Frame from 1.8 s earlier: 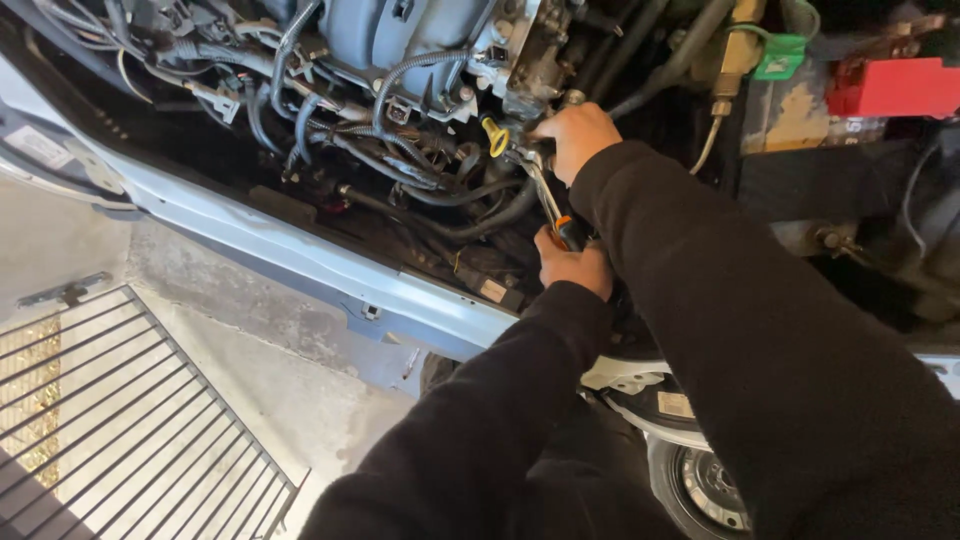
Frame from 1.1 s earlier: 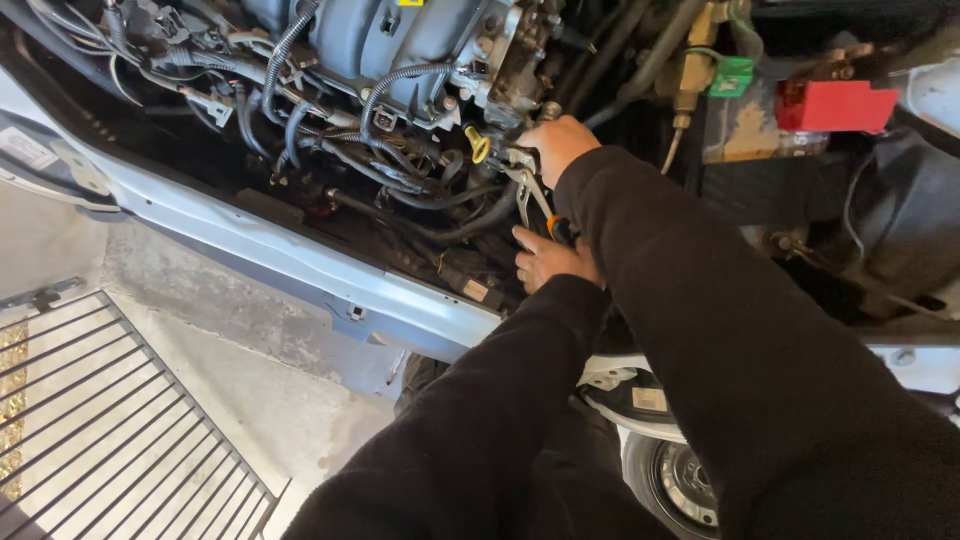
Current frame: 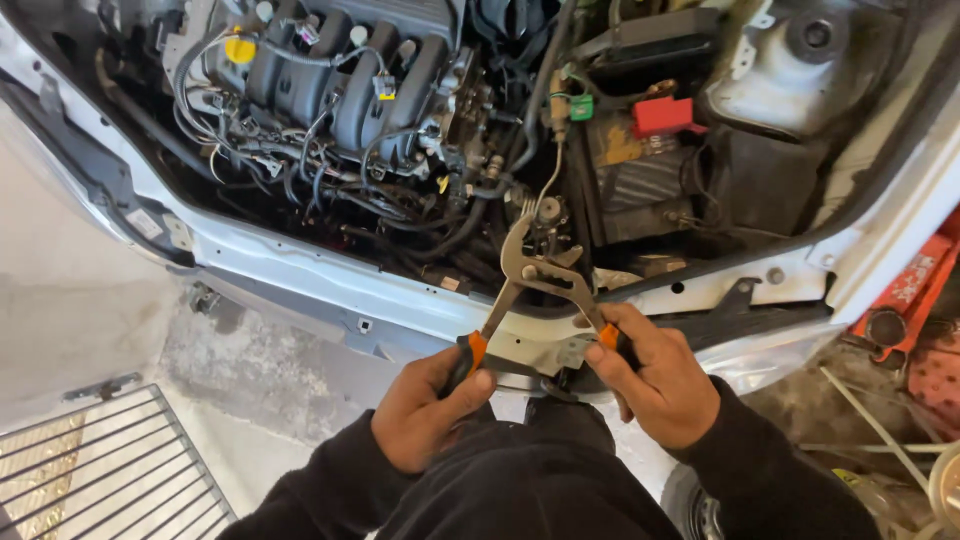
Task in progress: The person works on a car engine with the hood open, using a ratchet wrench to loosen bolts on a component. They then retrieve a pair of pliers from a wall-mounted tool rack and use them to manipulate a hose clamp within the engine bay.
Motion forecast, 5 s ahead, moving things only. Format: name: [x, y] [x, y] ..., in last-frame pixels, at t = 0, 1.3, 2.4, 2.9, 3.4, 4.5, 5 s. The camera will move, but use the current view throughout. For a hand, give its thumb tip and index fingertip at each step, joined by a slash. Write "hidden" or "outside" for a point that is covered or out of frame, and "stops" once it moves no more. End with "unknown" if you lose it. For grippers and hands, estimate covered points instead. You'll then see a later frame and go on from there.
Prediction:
orange-handled slip-joint pliers: [540, 307] [508, 415] [337, 183] [338, 176] [335, 173] [333, 166] [333, 161]
black rubber coolant hose: [540, 87] [540, 87] [541, 93] [558, 100] [559, 94] [586, 81] [583, 67]
left hand: [490, 379]/[508, 372] [479, 445]/[503, 435] [321, 213]/[308, 183] [326, 210]/[314, 180] [329, 205]/[313, 181] [336, 199]/[317, 181] [335, 196]/[315, 176]
right hand: [592, 347]/[582, 319] [516, 468]/[513, 418] [460, 199]/[473, 179] [478, 201]/[487, 182] [465, 197]/[491, 194] [491, 189]/[508, 199] [486, 195]/[504, 185]

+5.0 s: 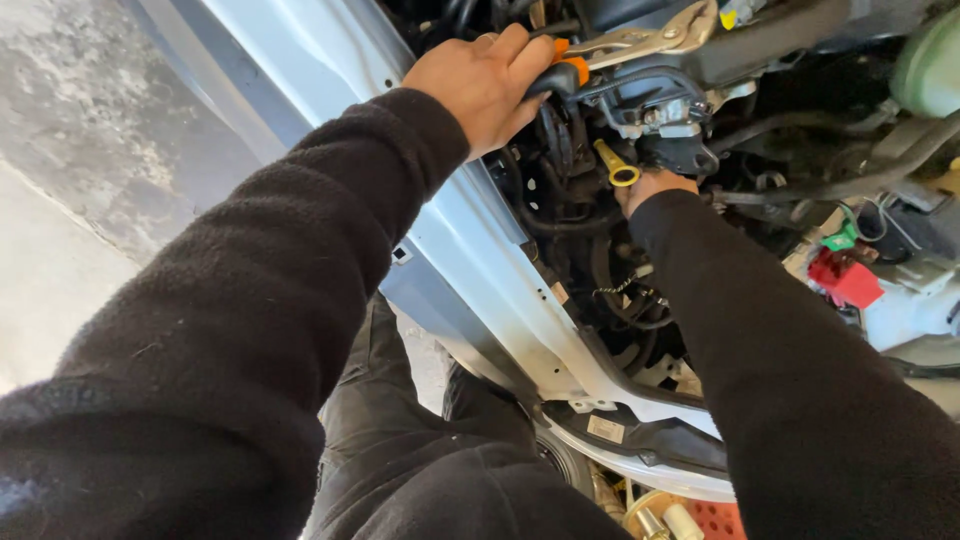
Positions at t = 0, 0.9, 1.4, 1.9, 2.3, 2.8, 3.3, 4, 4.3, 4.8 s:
orange-handled slip-joint pliers: [597, 54] [635, 203] [581, 232] [618, 216] [718, 259] [737, 343] [611, 284] [581, 196] [587, 190] [574, 174]
black rubber coolant hose: [855, 183] [801, 211] [782, 217] stops
left hand: [543, 98]/[547, 43] [584, 228]/[570, 207] [580, 249]/[565, 255] [597, 223]/[564, 237] [661, 277]/[618, 285] [692, 374]/[648, 370] [597, 298]/[568, 303] [607, 208]/[571, 191] [608, 195]/[579, 187] [563, 189]/[550, 177]
right hand: [618, 186]/[639, 189] [618, 198]/[657, 184] [585, 232]/[572, 227] [625, 236]/[615, 218] [749, 281]/[729, 244] [773, 354]/[743, 318] [633, 279]/[620, 260] [566, 194]/[558, 179] [576, 189]/[562, 179] [567, 179]/[555, 170]

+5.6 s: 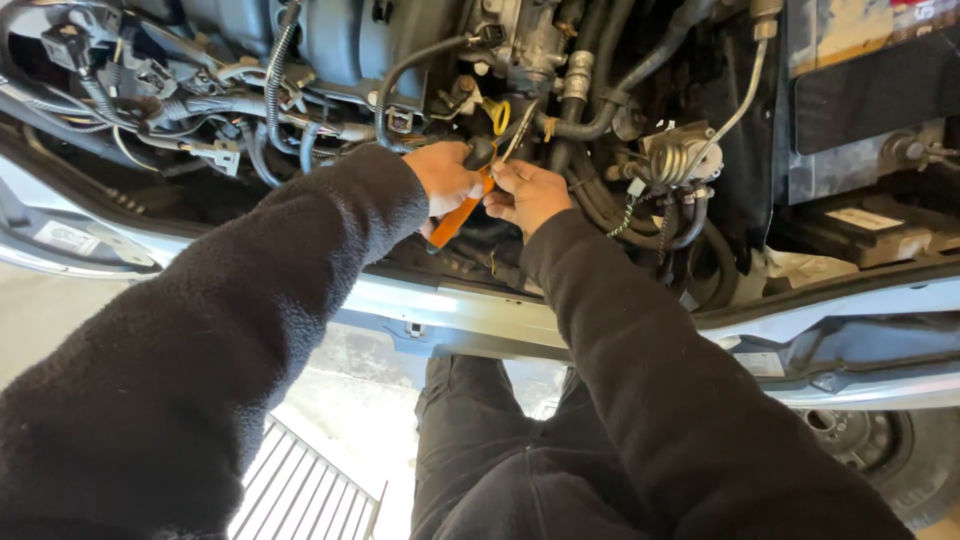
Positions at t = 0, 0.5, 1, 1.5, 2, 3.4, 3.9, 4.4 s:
orange-handled slip-joint pliers: [492, 170] [505, 168] [517, 175] [502, 133] [512, 169] [393, 189] [400, 189] [403, 180]
black rubber coolant hose: [660, 54] [660, 54] [660, 54] [660, 54] [660, 54] outside outside outside
left hand: [481, 187]/[477, 176] [508, 205]/[491, 205] [524, 220]/[505, 209] [501, 187]/[485, 183] [507, 207]/[490, 192] [384, 249]/[367, 232] [395, 238]/[376, 220] [388, 235]/[371, 217]
right hand: [497, 163]/[489, 171] [504, 153]/[494, 179] [500, 194]/[517, 183] [495, 111]/[474, 134] [493, 169]/[506, 180] [563, 156]/[596, 140] [570, 105]/[590, 71] outside

